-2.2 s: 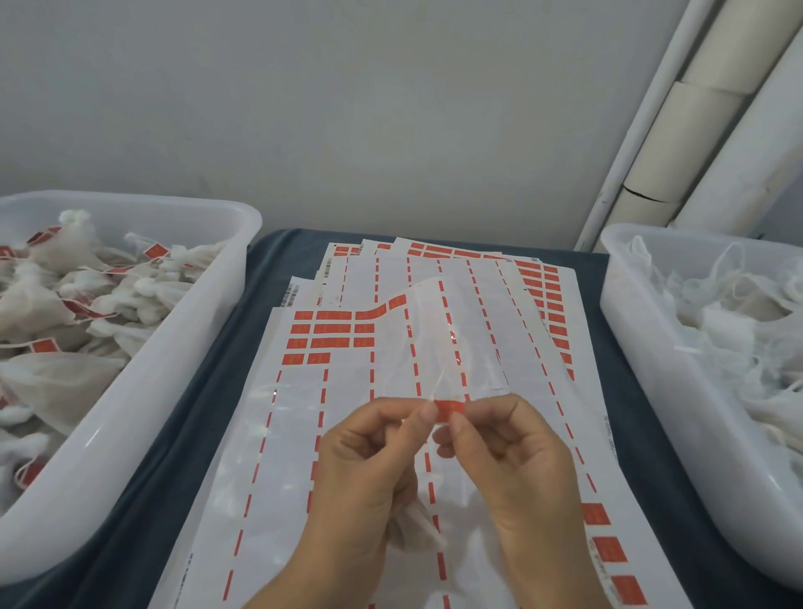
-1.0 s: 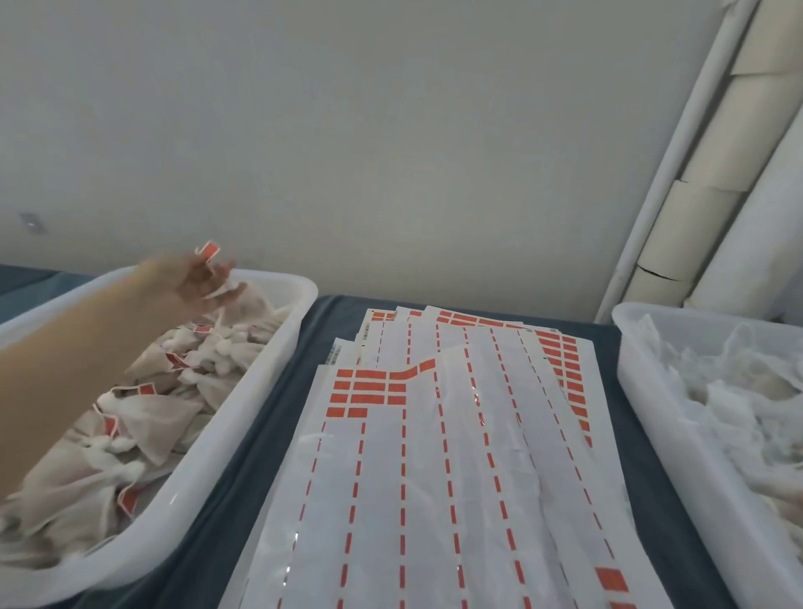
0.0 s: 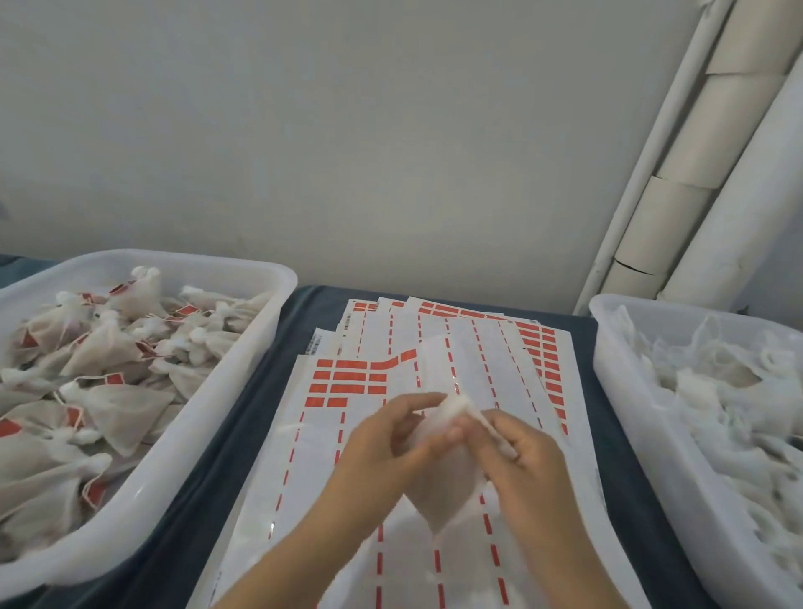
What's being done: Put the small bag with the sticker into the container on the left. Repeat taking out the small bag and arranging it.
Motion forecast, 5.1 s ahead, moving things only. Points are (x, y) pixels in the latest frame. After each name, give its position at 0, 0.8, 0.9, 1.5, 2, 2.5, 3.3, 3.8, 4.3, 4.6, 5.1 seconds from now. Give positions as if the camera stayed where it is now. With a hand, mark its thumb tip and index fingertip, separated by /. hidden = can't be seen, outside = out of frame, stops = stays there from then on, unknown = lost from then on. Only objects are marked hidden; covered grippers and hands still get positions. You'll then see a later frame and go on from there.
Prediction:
small white drawstring bag: hidden (441, 513) (433, 525) (474, 532) (417, 541) (383, 444) (390, 451) (463, 519) (474, 519) (455, 501) (439, 505)

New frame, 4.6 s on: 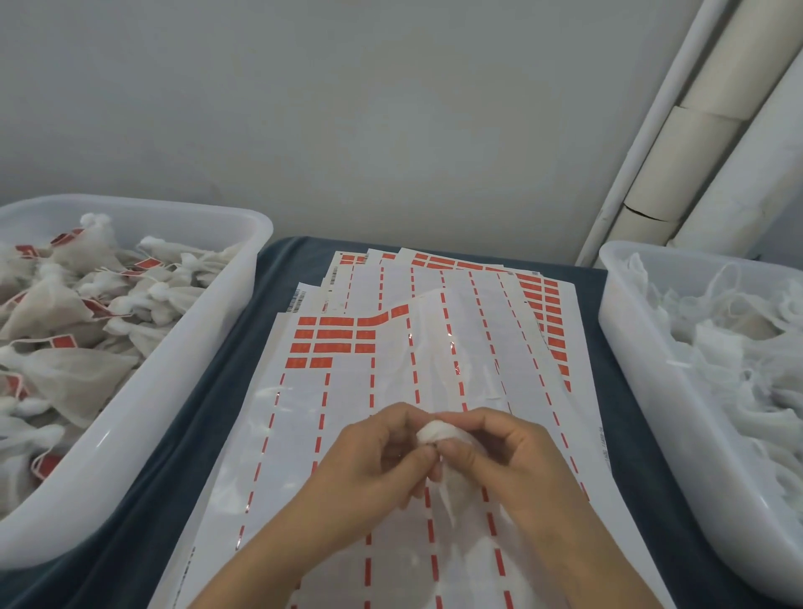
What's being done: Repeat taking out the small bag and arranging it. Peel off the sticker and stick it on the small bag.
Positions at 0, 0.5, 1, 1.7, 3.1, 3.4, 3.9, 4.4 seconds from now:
small white drawstring bag: (452, 471) (434, 478) (463, 447) (446, 469) (256, 446) stops
red rectangular sticker: (309, 363) (309, 363) (309, 363) (309, 363) (309, 363) (318, 362) (316, 354) (319, 349)
white sheet of red stickers: (375, 439) (375, 439) (375, 439) (375, 439) (376, 445) (387, 443) (392, 436) (395, 437)
left hand: (438, 442)/(445, 429) (431, 418)/(428, 397) (447, 406)/(413, 363) (397, 396)/(413, 409) (282, 356)/(279, 351) (294, 365)/(297, 369) (304, 355)/(316, 360) (308, 349)/(317, 349)
right hand: (441, 449)/(426, 419) (446, 444)/(407, 452) (467, 412)/(442, 415) (439, 440)/(439, 386) (306, 370)/(316, 335) (299, 367)/(303, 335) (308, 367)/(312, 348) (316, 363)/(318, 344)

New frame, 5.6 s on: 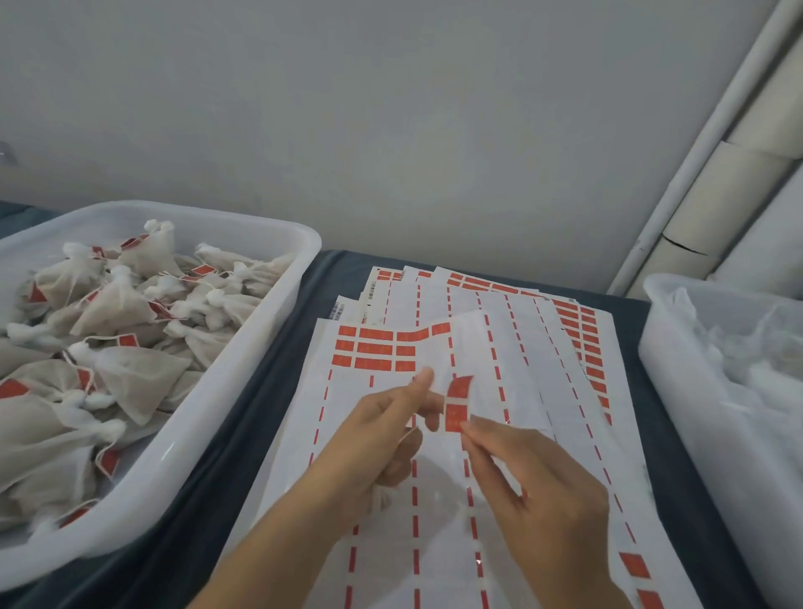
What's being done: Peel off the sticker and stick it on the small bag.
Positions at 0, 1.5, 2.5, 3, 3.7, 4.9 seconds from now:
small white drawstring bag: (380, 496) (406, 508) (414, 451) (411, 488) (412, 499) (412, 507)
red rectangular sticker: (458, 403) (473, 372) (517, 361) (493, 436) (492, 435) (488, 446)
left hand: (442, 375)/(457, 412) (423, 383)/(469, 384) (473, 438)/(478, 454) (471, 421)/(478, 425) (480, 433)/(487, 432) (482, 437)/(482, 447)
right hand: (460, 441)/(457, 416) (444, 476)/(473, 378) (482, 446)/(504, 386) (506, 436)/(475, 414) (504, 430)/(490, 415) (498, 442)/(483, 425)

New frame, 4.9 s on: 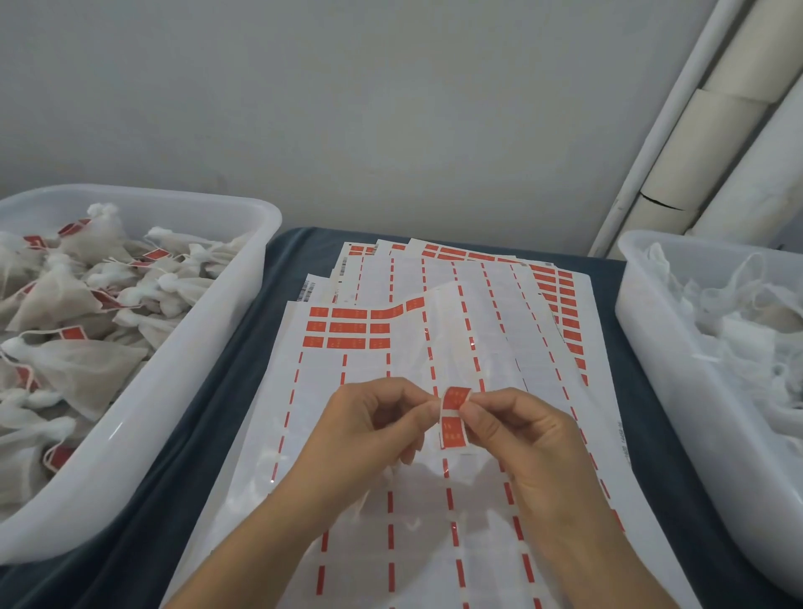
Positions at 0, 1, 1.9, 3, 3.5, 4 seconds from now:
small white drawstring bag: (376, 483) (377, 480) (379, 480) (406, 489) stops
red rectangular sticker: (454, 416) (454, 419) (452, 404) (445, 390) (452, 396) (453, 396)
left hand: (447, 407)/(450, 417) (454, 411)/(452, 422) (451, 404)/(451, 414) (449, 400)/(460, 385) (453, 407)/(466, 389) (455, 405)/(468, 388)
right hand: (465, 411)/(451, 395) (460, 417)/(460, 398) (472, 400)/(455, 388) (455, 394)/(466, 386) (472, 412)/(452, 387) (476, 409)/(464, 396)

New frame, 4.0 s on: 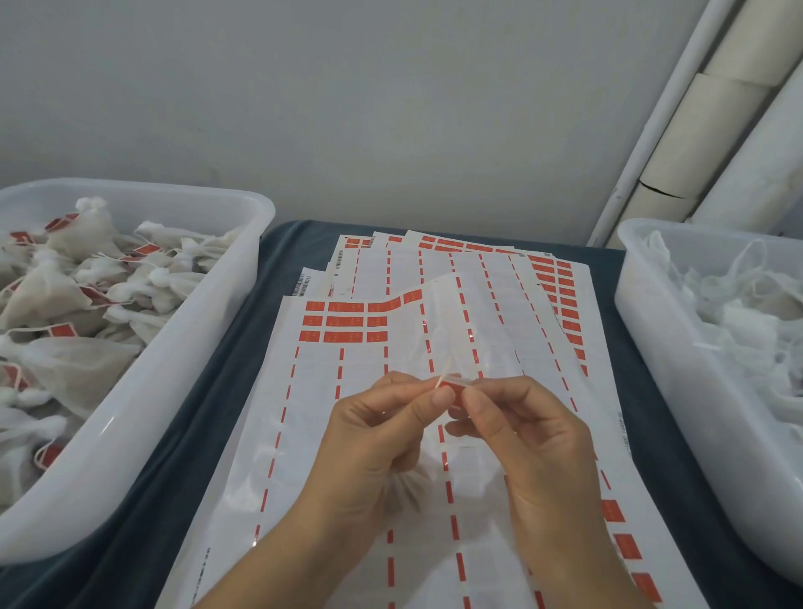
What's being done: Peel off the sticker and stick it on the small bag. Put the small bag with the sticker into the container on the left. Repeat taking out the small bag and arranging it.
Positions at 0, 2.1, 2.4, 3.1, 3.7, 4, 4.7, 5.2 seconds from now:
small white drawstring bag: (406, 487) (170, 302) stops
small white drawstring bag: hidden hidden hidden (489, 438) (472, 451) (449, 456) (478, 487) (500, 475)

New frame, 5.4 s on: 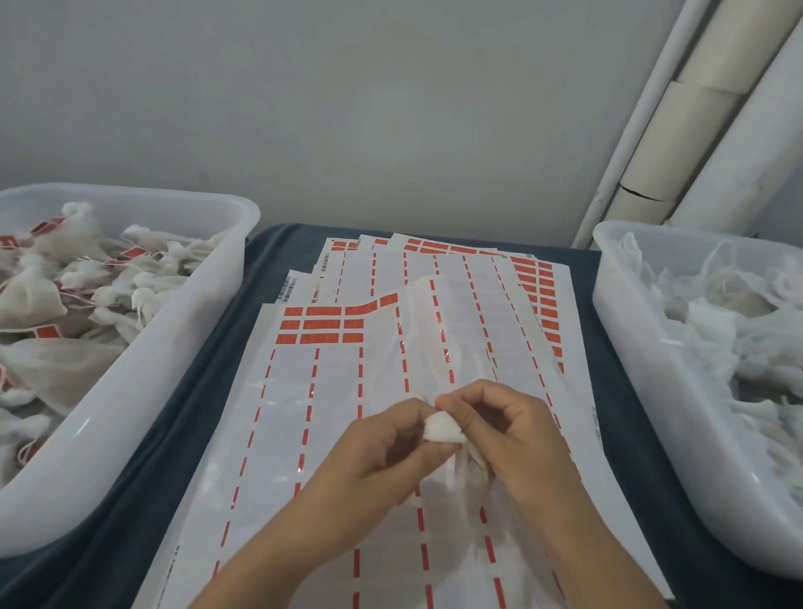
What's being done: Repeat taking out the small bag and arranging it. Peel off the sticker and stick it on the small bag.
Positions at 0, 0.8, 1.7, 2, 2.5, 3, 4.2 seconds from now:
small white drawstring bag: (464, 465) (457, 464) (402, 446) (304, 421) hidden hidden hidden
red rectangular sticker: (376, 303) (376, 303) (376, 303) (376, 303) (376, 303) (376, 303) (374, 271)
white sheet of red stickers: (364, 431) (364, 431) (364, 431) (364, 431) (363, 425) (367, 398) (373, 382)
left hand: (460, 444)/(472, 448) (405, 380)/(413, 367) (322, 336)/(344, 356) (334, 297)/(343, 288) (331, 329)/(329, 308) (350, 321)/(337, 293) (363, 275)/(372, 261)
right hand: (445, 405)/(430, 397) (425, 401)/(409, 425) (416, 400)/(412, 364) (438, 375)/(484, 330) (351, 315)/(369, 274) (407, 289)/(402, 273) (372, 261)/(372, 260)

